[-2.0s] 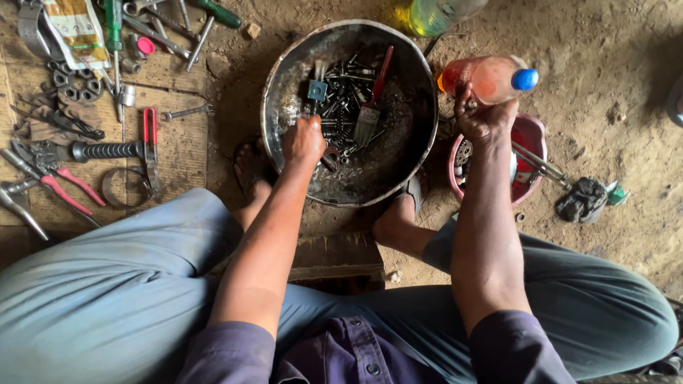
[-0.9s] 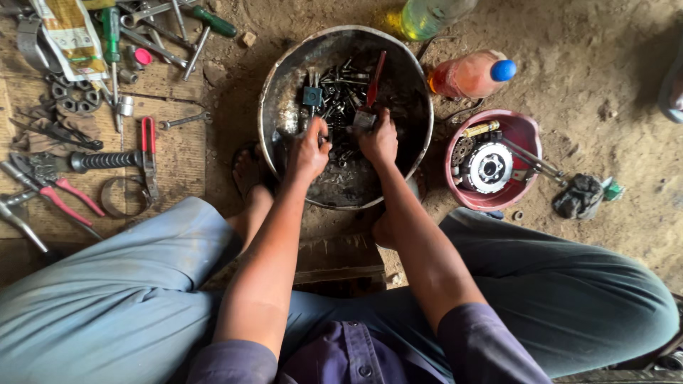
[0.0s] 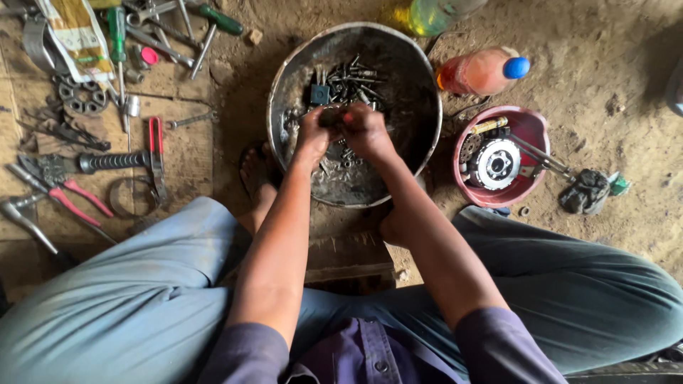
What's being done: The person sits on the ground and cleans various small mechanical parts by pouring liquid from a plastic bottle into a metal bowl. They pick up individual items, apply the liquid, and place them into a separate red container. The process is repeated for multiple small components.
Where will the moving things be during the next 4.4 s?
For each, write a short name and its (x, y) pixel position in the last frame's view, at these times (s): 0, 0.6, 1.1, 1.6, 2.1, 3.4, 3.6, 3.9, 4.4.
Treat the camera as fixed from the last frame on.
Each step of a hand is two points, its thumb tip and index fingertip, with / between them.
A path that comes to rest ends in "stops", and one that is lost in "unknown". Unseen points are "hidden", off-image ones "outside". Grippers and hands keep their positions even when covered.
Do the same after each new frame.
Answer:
red-handled paintbrush: (347, 117) (377, 124) (374, 107) (374, 140) (367, 135) (424, 186) stops
small metal engine part: (330, 118) (326, 116) (327, 121) (326, 121) (328, 125) (314, 119) (325, 124) (348, 128) (359, 125)
left hand: (336, 135)/(339, 119) (334, 126)/(334, 106) (333, 133)/(332, 108) (338, 125)/(334, 112) (330, 132)/(337, 125) (331, 122)/(329, 109) (338, 132)/(337, 119) (338, 132)/(341, 120) (344, 130)/(350, 117)
right hand: (351, 122)/(348, 112) (377, 123)/(378, 117) (361, 108)/(365, 102) (368, 137)/(372, 133) (349, 128)/(346, 118) (339, 157)/(342, 151) (372, 128)/(370, 122) (354, 131)/(355, 116) (359, 129)/(359, 107)

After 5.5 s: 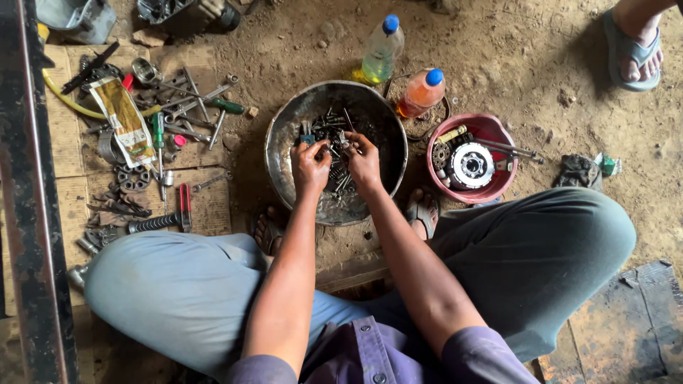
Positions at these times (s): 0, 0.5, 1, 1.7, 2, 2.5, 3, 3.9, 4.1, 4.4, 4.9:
small metal engine part: (322, 150) (332, 148) (335, 148) (336, 148) (337, 150) (332, 148) (336, 148) (319, 136) (325, 146) (322, 153) (317, 140)
left hand: (327, 154)/(326, 144) (331, 155)/(333, 139) (334, 150)/(337, 132) (336, 148)/(334, 146) (337, 152)/(335, 147) (340, 149)/(331, 147) (337, 152)/(332, 148) (315, 143)/(323, 124) (316, 139)/(321, 132) (310, 137)/(317, 140) (305, 134)/(306, 137)
right hand: (343, 144)/(341, 134) (335, 152)/(338, 151) (339, 154)/(341, 151) (341, 152)/(341, 150) (344, 153)/(346, 152) (342, 153)/(341, 152) (344, 151)/(344, 149) (357, 116)/(357, 119) (344, 141)/(347, 142) (338, 157)/(341, 155) (339, 148)/(343, 148)

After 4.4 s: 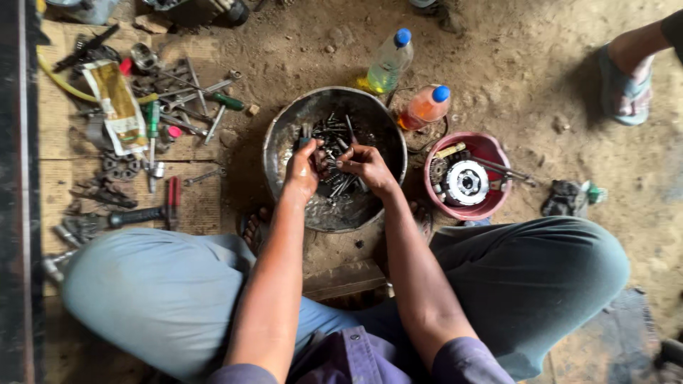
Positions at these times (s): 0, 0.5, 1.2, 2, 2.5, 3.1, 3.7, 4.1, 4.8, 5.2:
small metal engine part: (321, 158) (318, 144) (335, 157) (336, 155) (337, 153) (337, 153) (325, 152) (328, 152) (331, 143) (340, 149)
left hand: (311, 139)/(318, 143) (308, 136)/(308, 139) (332, 157)/(324, 154) (338, 157)/(335, 141) (342, 156)/(336, 146) (343, 156)/(335, 146) (336, 159)/(328, 147) (325, 161)/(328, 131) (334, 159)/(333, 129) (344, 166)/(343, 133)
right hand: (339, 166)/(342, 163) (341, 156)/(345, 156) (343, 163)/(346, 159) (340, 161)/(347, 162) (345, 157)/(350, 158) (343, 157)/(349, 159) (354, 153)/(359, 151) (329, 156)/(335, 158) (352, 150)/(359, 153) (348, 149)/(355, 151)

